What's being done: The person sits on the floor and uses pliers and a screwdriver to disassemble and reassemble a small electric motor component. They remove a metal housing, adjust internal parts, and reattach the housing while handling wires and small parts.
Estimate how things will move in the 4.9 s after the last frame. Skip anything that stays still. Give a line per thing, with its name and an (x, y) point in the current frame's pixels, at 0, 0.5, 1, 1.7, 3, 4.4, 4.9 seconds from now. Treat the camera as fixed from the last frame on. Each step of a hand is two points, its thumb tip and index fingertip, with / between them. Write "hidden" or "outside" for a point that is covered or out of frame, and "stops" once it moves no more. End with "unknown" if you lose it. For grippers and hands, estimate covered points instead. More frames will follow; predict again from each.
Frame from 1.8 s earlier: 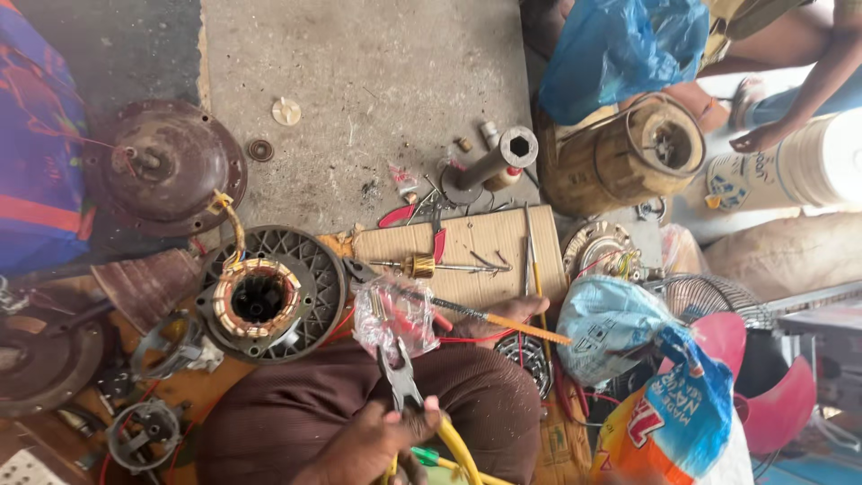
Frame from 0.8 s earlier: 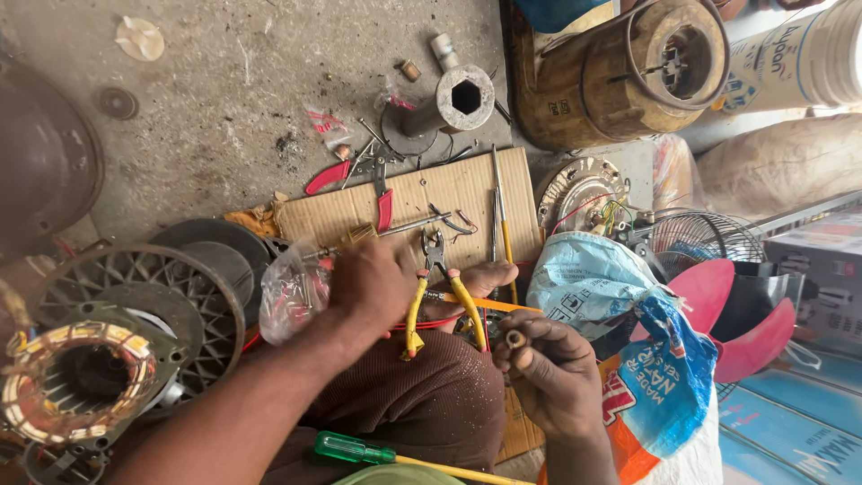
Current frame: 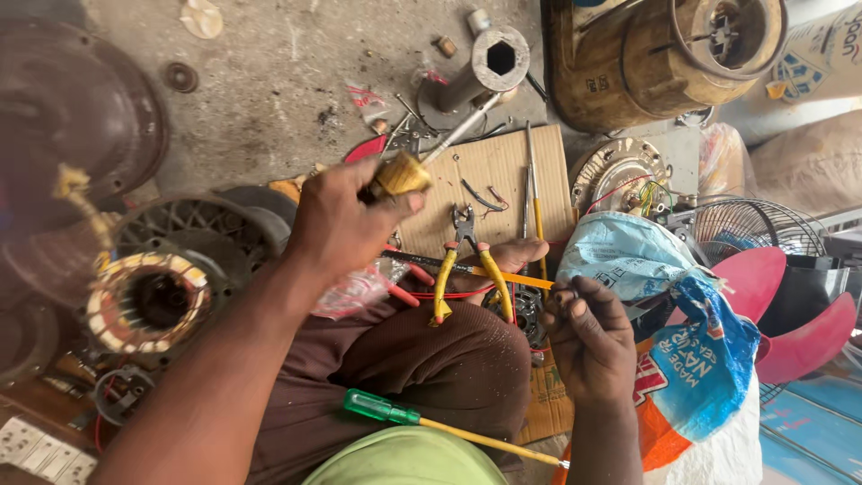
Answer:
brass-coloured rotor with steel shaft: (400, 179) (375, 397) (352, 412) (306, 472) (378, 361) (292, 401) (355, 318)
small brown bushing: (563, 298) (517, 258) (504, 271) (488, 333) hidden (391, 232) (368, 211)
left hand: (416, 206)/(400, 185) (393, 383)/(391, 356) (376, 400)/(377, 363) (361, 437)/(334, 357) (389, 305)/(385, 250) (381, 308)/(393, 247) (386, 283)/(402, 240)
right hand: (584, 309)/(584, 286) (546, 274)/(543, 256) (521, 282)/(523, 248) (502, 338)/(490, 319) (427, 219)/(389, 208) (524, 267)/(469, 217) (457, 304)/(467, 280)

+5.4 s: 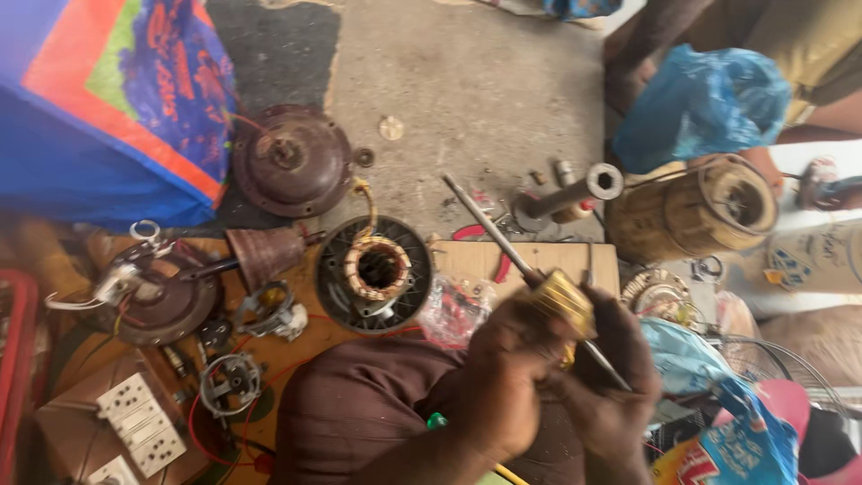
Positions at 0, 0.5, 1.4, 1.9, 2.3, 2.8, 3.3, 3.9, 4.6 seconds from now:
brass-coloured rotor with steel shaft: (563, 306) (589, 322) (448, 307) (450, 310) (444, 320) (440, 316) (466, 346) (486, 351) (474, 359)
copper-wound motor stator: (377, 268) (377, 268) (375, 275) (377, 267) (379, 278) (398, 305) (443, 344) (457, 360) (449, 368)
small brown bushing: (533, 278) (549, 313) hidden hidden hidden hidden hidden hidden hidden
left hand: (558, 327)/(556, 288) (333, 329)/(303, 317) (364, 328)/(351, 317) (380, 322)/(358, 297) (382, 304)/(375, 297) (393, 296)/(405, 294) (428, 302)/(454, 299) (443, 310)/(465, 299) (426, 326)/(442, 301)
right hand: (548, 370)/(603, 305) (607, 360)/(611, 293) (482, 345)/(459, 285) (474, 352)/(459, 298) (469, 358)/(455, 299) (479, 354)/(450, 299) (502, 378)/(456, 307) (525, 391)/(507, 354) (533, 411)/(552, 324)

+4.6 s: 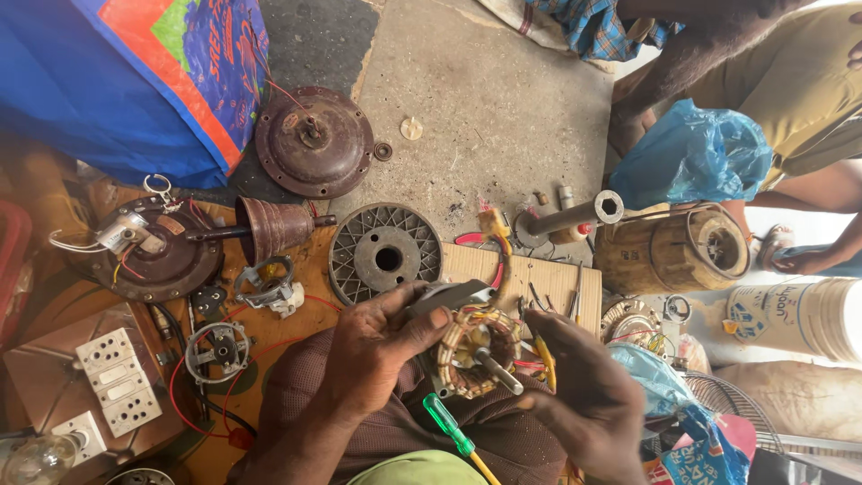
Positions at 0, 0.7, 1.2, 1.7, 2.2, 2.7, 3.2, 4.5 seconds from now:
brass-coloured rotor with steel shaft: (478, 352) (429, 315) (393, 303) (400, 304) (401, 298) (416, 350) (458, 364) (454, 370)
copper-wound motor stator: (471, 349) (416, 312) (384, 297) (391, 297) (394, 290) (407, 346) (450, 363) (449, 367)
left hand: (440, 314)/(451, 296) (405, 284)/(392, 284) (393, 273)/(362, 270) (404, 272)/(368, 269) (412, 261)/(371, 260) (381, 302)/(405, 316) (423, 317)/(447, 319) (423, 325)/(443, 323)
right hand: (528, 406)/(554, 327) (493, 353)/(479, 338) (435, 302)/(413, 347) (421, 330)/(434, 308) (425, 307)/(412, 335) (459, 380)/(450, 349) (477, 408)/(481, 363) (475, 440)/(513, 369)

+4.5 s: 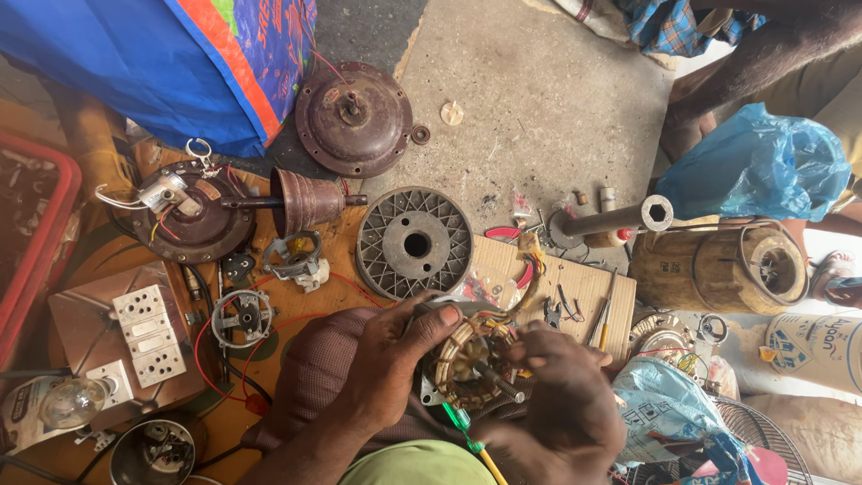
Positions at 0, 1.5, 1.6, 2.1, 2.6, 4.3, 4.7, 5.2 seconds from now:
brass-coloured rotor with steel shaft: (477, 364) (478, 267) (487, 245) (460, 210) (441, 245) (429, 238) stops
copper-wound motor stator: (470, 360) (460, 261) (475, 240) (457, 212) (436, 245) (427, 235) stops
left hand: (448, 315)/(468, 314) (455, 238)/(453, 230) (455, 208)/(458, 213) (442, 163)/(476, 196) (432, 210)/(386, 235) (284, 306)/(248, 314) (277, 300)/(272, 305) (241, 319)/(239, 307)
right hand: (493, 438)/(539, 370) (505, 306)/(504, 289) (509, 301)/(543, 237) (450, 266)/(481, 172) (434, 294)/(462, 216) (508, 361)/(509, 343) (521, 359)/(519, 339) (517, 356)/(517, 334)

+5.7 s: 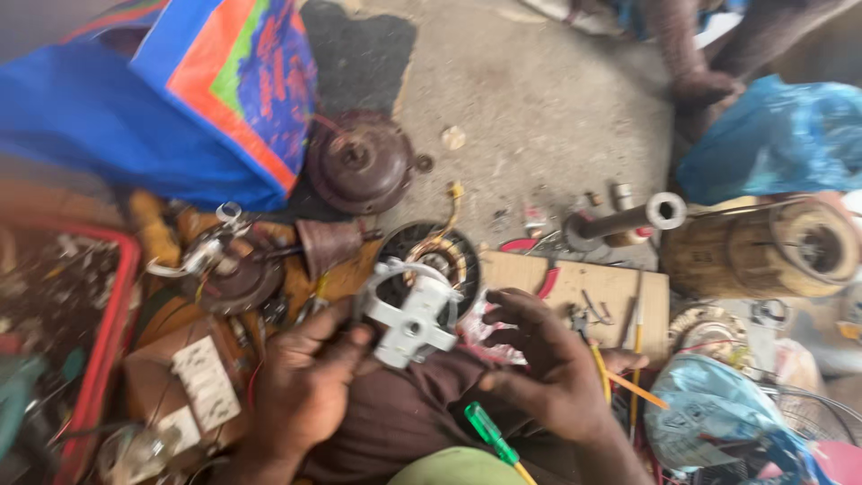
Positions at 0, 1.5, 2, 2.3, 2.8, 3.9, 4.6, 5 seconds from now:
copper-wound motor stator: (434, 265) (434, 265) (434, 265) (434, 265) (434, 265) (434, 265) (422, 280) (446, 277)
silver cross-shaped motor housing bracket: (411, 318) (489, 259) (461, 280) (476, 272) (498, 213) (448, 261) (452, 265) (471, 269)
left hand: (357, 336)/(370, 305) (489, 315)/(482, 285) (471, 343)/(466, 328) (391, 237)/(390, 225) (462, 229)/(468, 199) (454, 212)/(455, 196) (403, 229)/(426, 230) (417, 224)/(439, 222)
right hand: (494, 382)/(505, 307) (506, 316)/(518, 269) (500, 311)/(498, 266) (512, 305)/(510, 262) (527, 248)/(533, 211) (477, 291)/(477, 260) (482, 305)/(485, 273) (499, 309)/(506, 270)

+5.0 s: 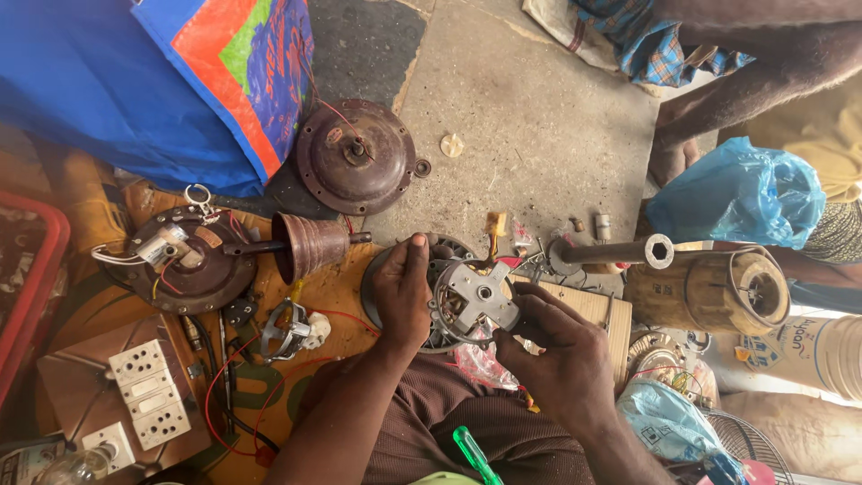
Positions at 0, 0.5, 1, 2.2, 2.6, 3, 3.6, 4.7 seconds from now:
left hand: (418, 237)/(438, 238) (417, 239)/(438, 243) (420, 231)/(440, 238) (476, 260)/(478, 248) (470, 235)/(480, 242) (474, 252)/(479, 247) (454, 253)/(465, 265) (458, 250)/(457, 253)
right hand: (501, 338)/(510, 298) (511, 350)/(522, 306) (500, 333)/(502, 288) (465, 346)/(483, 255) (454, 340)/(495, 263) (453, 340)/(495, 256) (469, 352)/(493, 250) (459, 336)/(473, 236)

